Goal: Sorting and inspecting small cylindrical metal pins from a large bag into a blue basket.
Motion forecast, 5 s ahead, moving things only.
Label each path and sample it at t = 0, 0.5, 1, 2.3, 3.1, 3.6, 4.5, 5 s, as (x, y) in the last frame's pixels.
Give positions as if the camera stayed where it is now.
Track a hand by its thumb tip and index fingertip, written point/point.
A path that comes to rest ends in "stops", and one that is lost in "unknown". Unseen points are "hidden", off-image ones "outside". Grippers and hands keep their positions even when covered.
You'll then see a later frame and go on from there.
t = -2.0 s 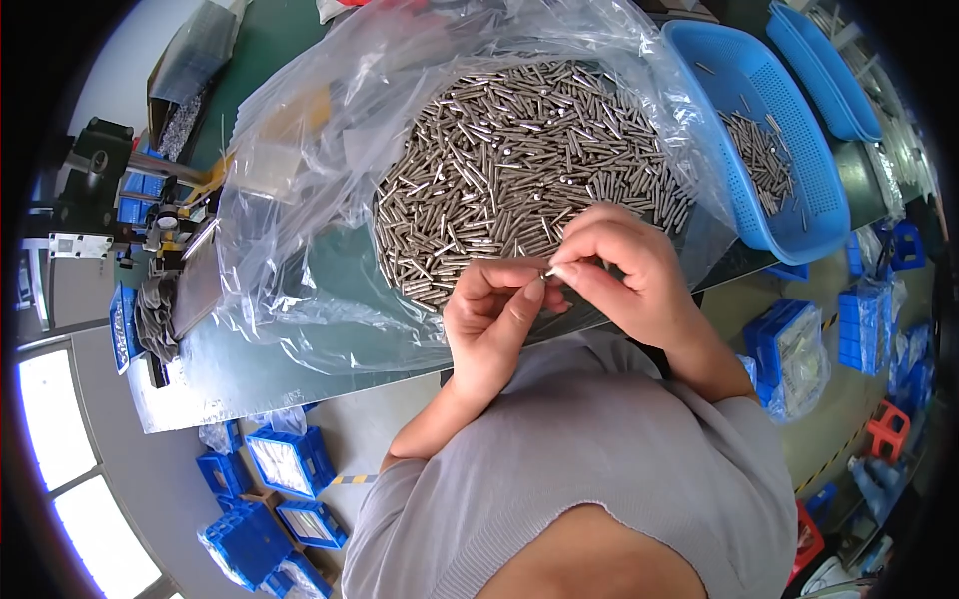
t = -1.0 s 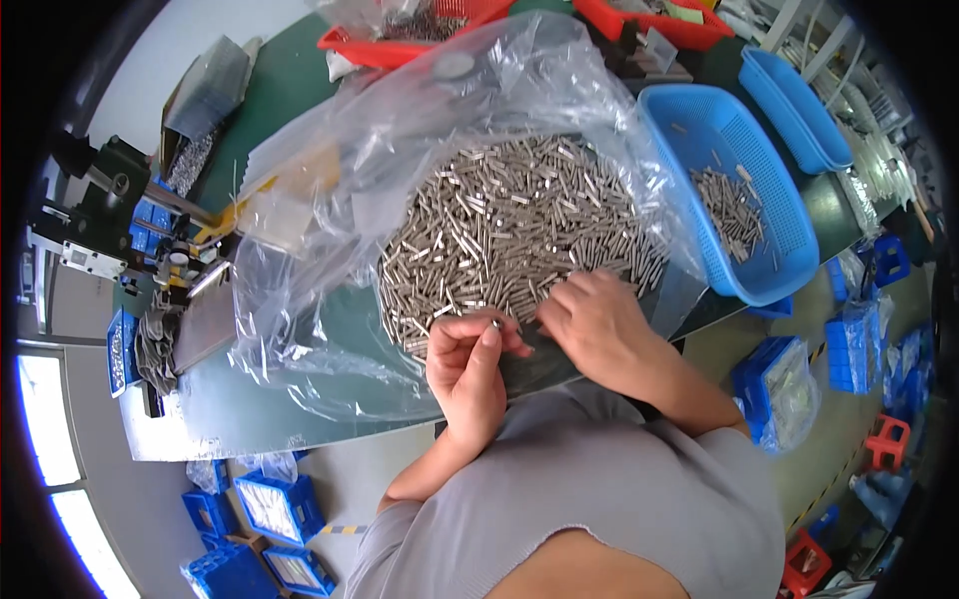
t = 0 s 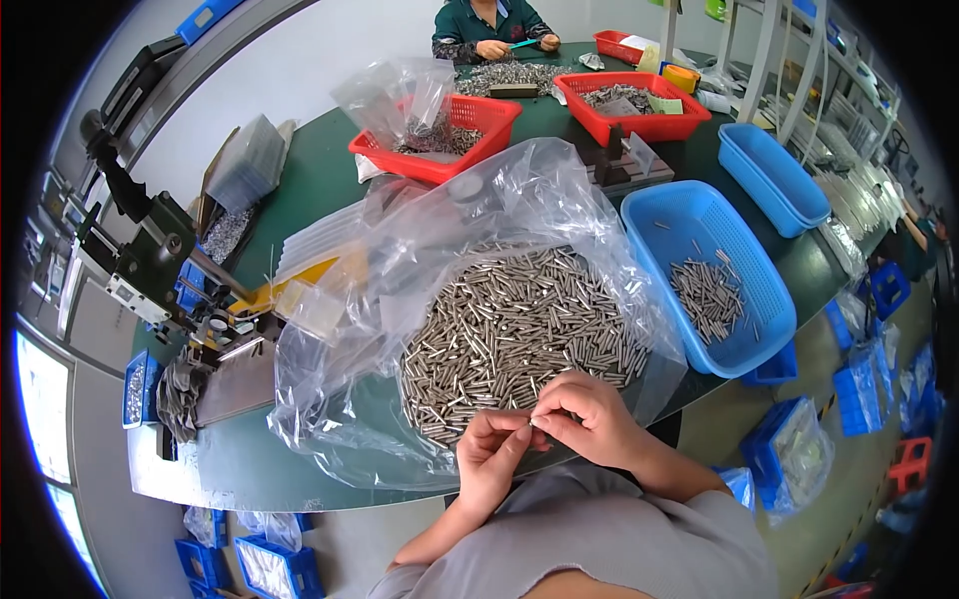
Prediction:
small metal ring gauge: (529, 422) (487, 396) (490, 406) (503, 396) (516, 412) (520, 422) (528, 426) (530, 426)
left hand: (521, 428)/(521, 421) (480, 403)/(476, 400) (482, 413)/(479, 407) (495, 404)/(494, 399) (513, 419)/(508, 412) (516, 431)/(514, 422) (521, 436)/(520, 426) (522, 437)/(521, 428)
right hand: (542, 417)/(544, 408) (606, 348)/(607, 335) (536, 393)/(537, 385) (643, 337)/(647, 325) (546, 419)/(546, 409) (549, 424)/(548, 412) (559, 409)/(563, 401) (553, 419)/(557, 410)

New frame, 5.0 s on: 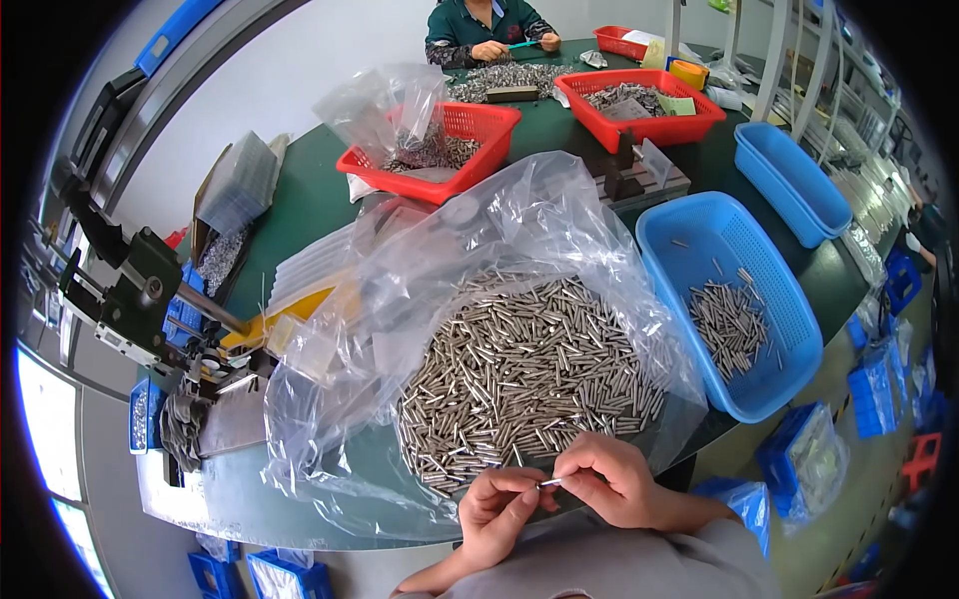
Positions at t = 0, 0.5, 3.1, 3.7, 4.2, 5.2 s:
small metal ring gauge: (536, 485) (538, 489) (515, 477) (483, 494) (488, 484) (511, 486)
left hand: (528, 496)/(527, 487) (530, 495)/(529, 487) (506, 487)/(501, 481) (477, 501)/(472, 495) (479, 487)/(476, 485) (504, 486)/(496, 480)

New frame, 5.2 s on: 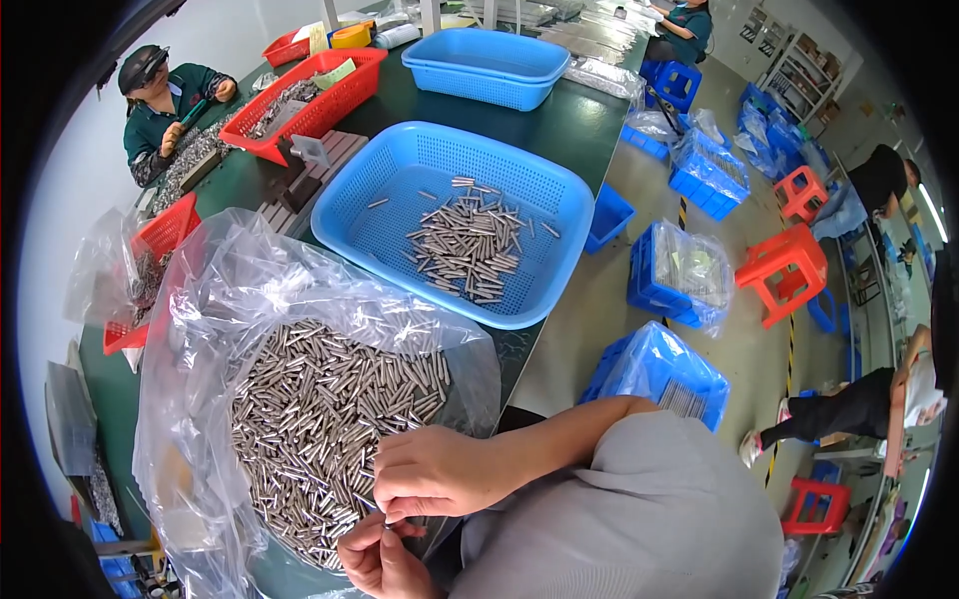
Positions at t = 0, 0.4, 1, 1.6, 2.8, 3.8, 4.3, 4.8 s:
left hand: (381, 532)/(374, 529) (379, 535)/(375, 532) (395, 534)/(384, 531) (377, 538)/(369, 534) (391, 526)/(381, 519) (379, 531)/(370, 525) (389, 531)/(381, 525) (400, 538)/(390, 531)
right hand: (394, 516)/(397, 501) (392, 528)/(394, 514) (402, 507)/(402, 495) (420, 459)/(410, 452) (396, 493)/(391, 486) (462, 272)/(464, 250) (407, 479)/(392, 476) (419, 485)/(402, 477)

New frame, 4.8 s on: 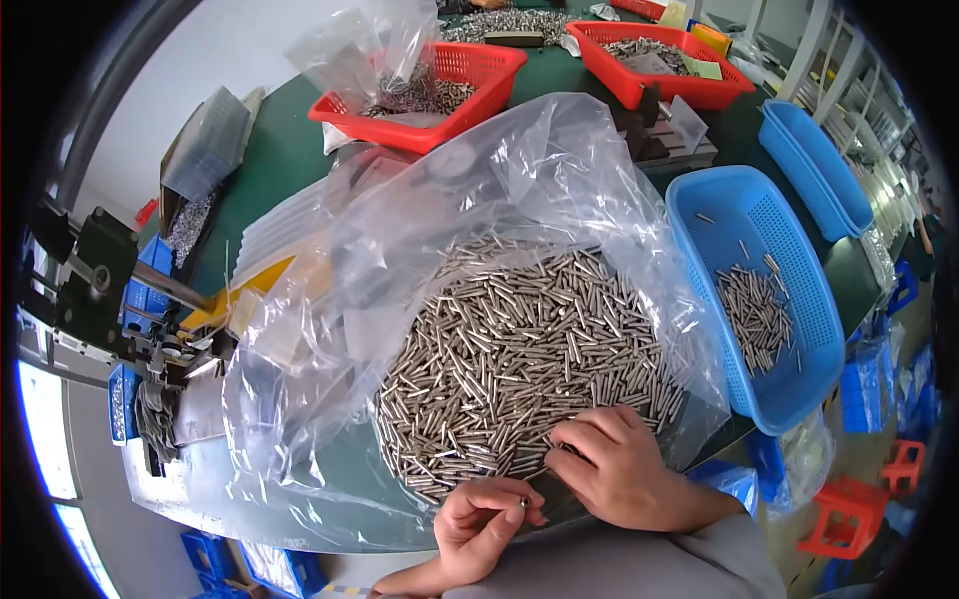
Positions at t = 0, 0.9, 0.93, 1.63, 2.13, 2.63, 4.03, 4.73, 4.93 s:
small metal ring gauge: (523, 502) (525, 491) (526, 493) (531, 500) (523, 504) (490, 486) (488, 491) (488, 495) (488, 499)
cylindrical metal pin: hidden (544, 497) (543, 496) (542, 504) (585, 482) hidden hidden hidden hidden
left hand: (513, 513)/(512, 502) (517, 503)/(516, 494) (519, 501)/(518, 492) (520, 511)/(519, 501) (514, 513)/(512, 505) (482, 499)/(474, 489) (485, 500)/(473, 489) stops
right hand: (565, 478)/(558, 463) (564, 499)/(564, 493) (563, 499)/(562, 492) (550, 503)/(556, 497) (610, 475)/(624, 474) (584, 455)/(581, 450) (520, 491)/(526, 485) (522, 506)/(528, 502) (513, 510)/(516, 502)

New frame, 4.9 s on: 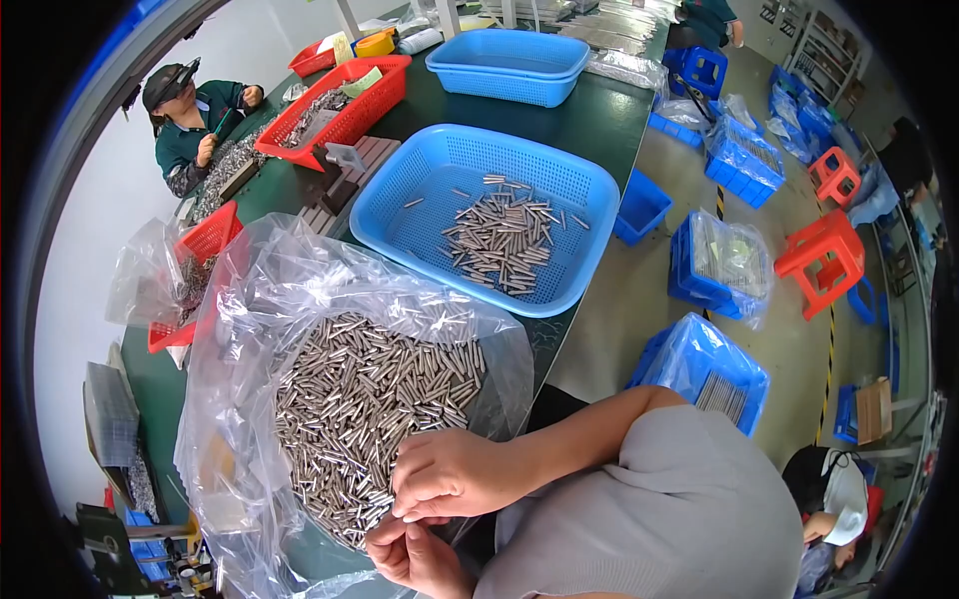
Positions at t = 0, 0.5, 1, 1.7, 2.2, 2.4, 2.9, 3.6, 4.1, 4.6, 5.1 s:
small metal ring gauge: (409, 521) (423, 511) (429, 505) (417, 518) (393, 510) (391, 513) (393, 514) (427, 493) (436, 504) (395, 505) (399, 512)
cylindrical metal pin: (410, 513) (415, 510) (418, 492) hidden hidden hidden hidden hidden hidden hidden hidden
cylindrical metal pin: hidden hidden hidden hidden hidden hidden (417, 475) (422, 491) (432, 501) hidden hidden
left hand: (406, 527)/(401, 524) (423, 517)/(412, 518) (430, 516)/(423, 513) (417, 526)/(410, 523) (395, 520)/(386, 516) (395, 524)/(385, 519) (396, 524)/(388, 519) (429, 504)/(421, 498) (436, 515)/(431, 512) (398, 515)/(390, 513) (396, 515)/(391, 513)
right hand: (416, 518)/(411, 511) (431, 510)/(412, 505) (432, 477)/(421, 470) (439, 491)/(428, 484) (435, 439)/(414, 442) (439, 446)/(419, 449) (435, 460)/(428, 457) (434, 479)/(427, 471) (440, 479)/(435, 474) (436, 442)/(420, 440) (433, 478)/(434, 464)

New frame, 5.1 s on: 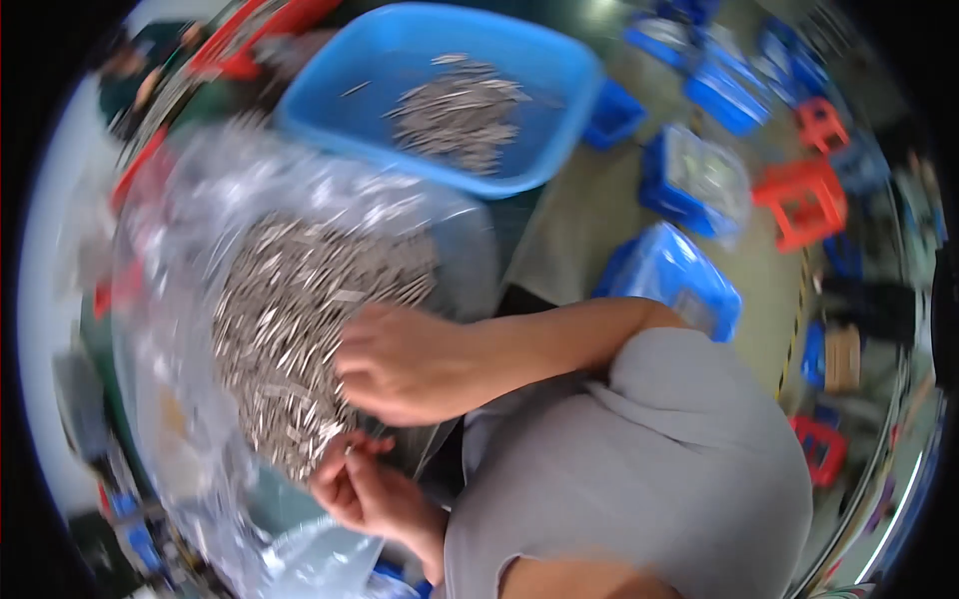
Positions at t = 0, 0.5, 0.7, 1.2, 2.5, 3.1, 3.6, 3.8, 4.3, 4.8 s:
small metal ring gauge: (351, 449) (348, 445) hidden hidden hidden (364, 453) (365, 446) (364, 450) (368, 442) (375, 436)
left hand: (347, 453)/(342, 452) (347, 453)/(339, 447) (352, 451)/(339, 446) (347, 457)/(339, 452) (331, 450)/(328, 441) (353, 462)/(354, 459) (362, 456)/(354, 453) (362, 461)/(354, 456) (370, 452)/(362, 448) (377, 449)/(367, 442)
right hand: (383, 404)/(382, 387) (368, 420)/(382, 409) (359, 422)/(368, 415) (356, 429)/(359, 425) (348, 451)/(349, 440) (387, 401)/(400, 390) (407, 336)/(387, 332) (402, 358)/(387, 352) (394, 364)/(382, 355) (388, 426)/(373, 421)

